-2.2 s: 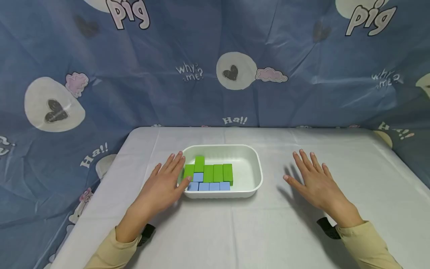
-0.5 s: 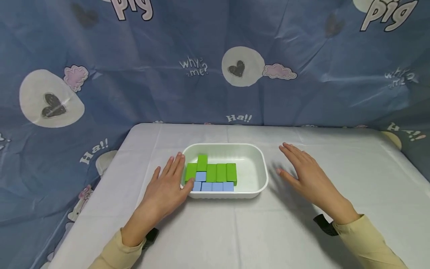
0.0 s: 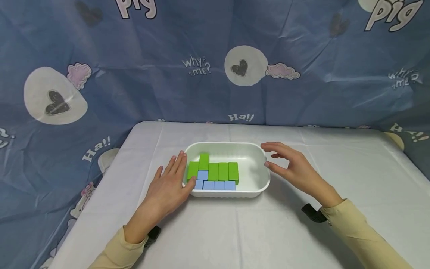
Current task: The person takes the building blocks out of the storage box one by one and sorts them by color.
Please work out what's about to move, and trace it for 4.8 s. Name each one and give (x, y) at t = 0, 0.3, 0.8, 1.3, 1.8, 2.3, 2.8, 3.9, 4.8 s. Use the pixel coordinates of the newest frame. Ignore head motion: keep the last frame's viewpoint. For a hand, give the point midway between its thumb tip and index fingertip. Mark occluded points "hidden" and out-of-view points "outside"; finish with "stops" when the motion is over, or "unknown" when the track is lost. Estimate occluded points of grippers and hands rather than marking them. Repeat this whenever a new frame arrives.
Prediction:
green rectangular block: (233, 172) (233, 172) (233, 172) (233, 172) (234, 171) (232, 167) (233, 162) (267, 149) (279, 160)
right hand: (259, 158) (247, 160) (231, 167) (228, 170) (228, 174) (227, 167) (228, 161) (264, 148) (274, 159)

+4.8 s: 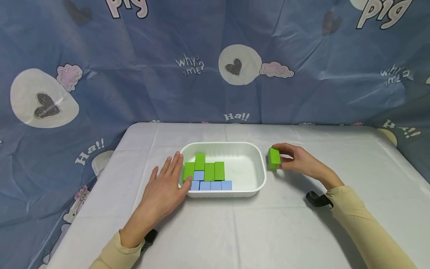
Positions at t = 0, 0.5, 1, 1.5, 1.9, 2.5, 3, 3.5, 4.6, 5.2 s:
right hand: (270, 157) (269, 160) (270, 156) (267, 147) (252, 149) (228, 163) (216, 166) (215, 170) (216, 169) (216, 165)

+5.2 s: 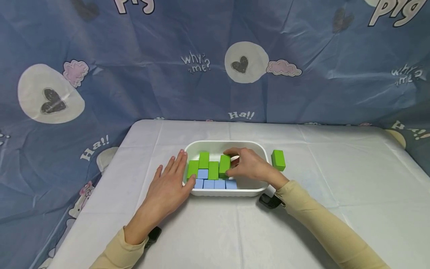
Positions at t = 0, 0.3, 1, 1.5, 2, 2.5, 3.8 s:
green rectangular block: (224, 166) (224, 165) (228, 162) (235, 160) (244, 159) (257, 151) (293, 148)
right hand: (221, 164) (220, 163) (226, 160) (233, 159) (244, 158) (256, 150) (292, 145)

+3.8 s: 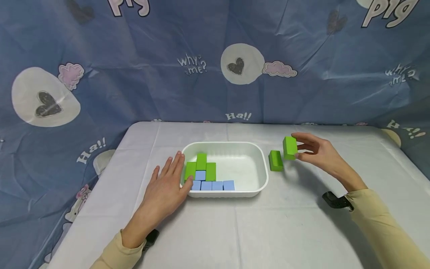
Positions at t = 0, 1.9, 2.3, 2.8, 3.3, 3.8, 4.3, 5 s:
green rectangular block: (290, 148) (294, 161) stops
right hand: (289, 145) (293, 155) (294, 148) (279, 147) (258, 153) (236, 159) (217, 169) (210, 168)

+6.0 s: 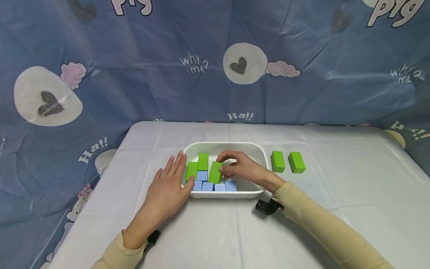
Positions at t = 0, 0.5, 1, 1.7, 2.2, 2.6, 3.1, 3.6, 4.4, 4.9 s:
green rectangular block: (216, 172) (219, 170) (222, 168) (221, 162) (224, 162) (232, 157) (252, 150) (271, 145) (302, 143) (315, 147)
right hand: (214, 166) (217, 163) (219, 159) (218, 154) (220, 153) (229, 148) (250, 141) (270, 136) (300, 133) (313, 138)

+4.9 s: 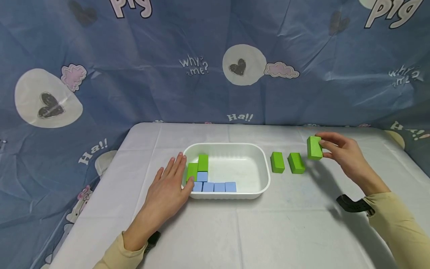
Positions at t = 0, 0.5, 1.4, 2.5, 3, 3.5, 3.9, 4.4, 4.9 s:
green rectangular block: (314, 148) (316, 157) (314, 163) stops
right hand: (313, 139) (312, 147) (309, 153) (307, 144) (292, 143) (272, 147) (254, 156) (230, 162) (211, 166)

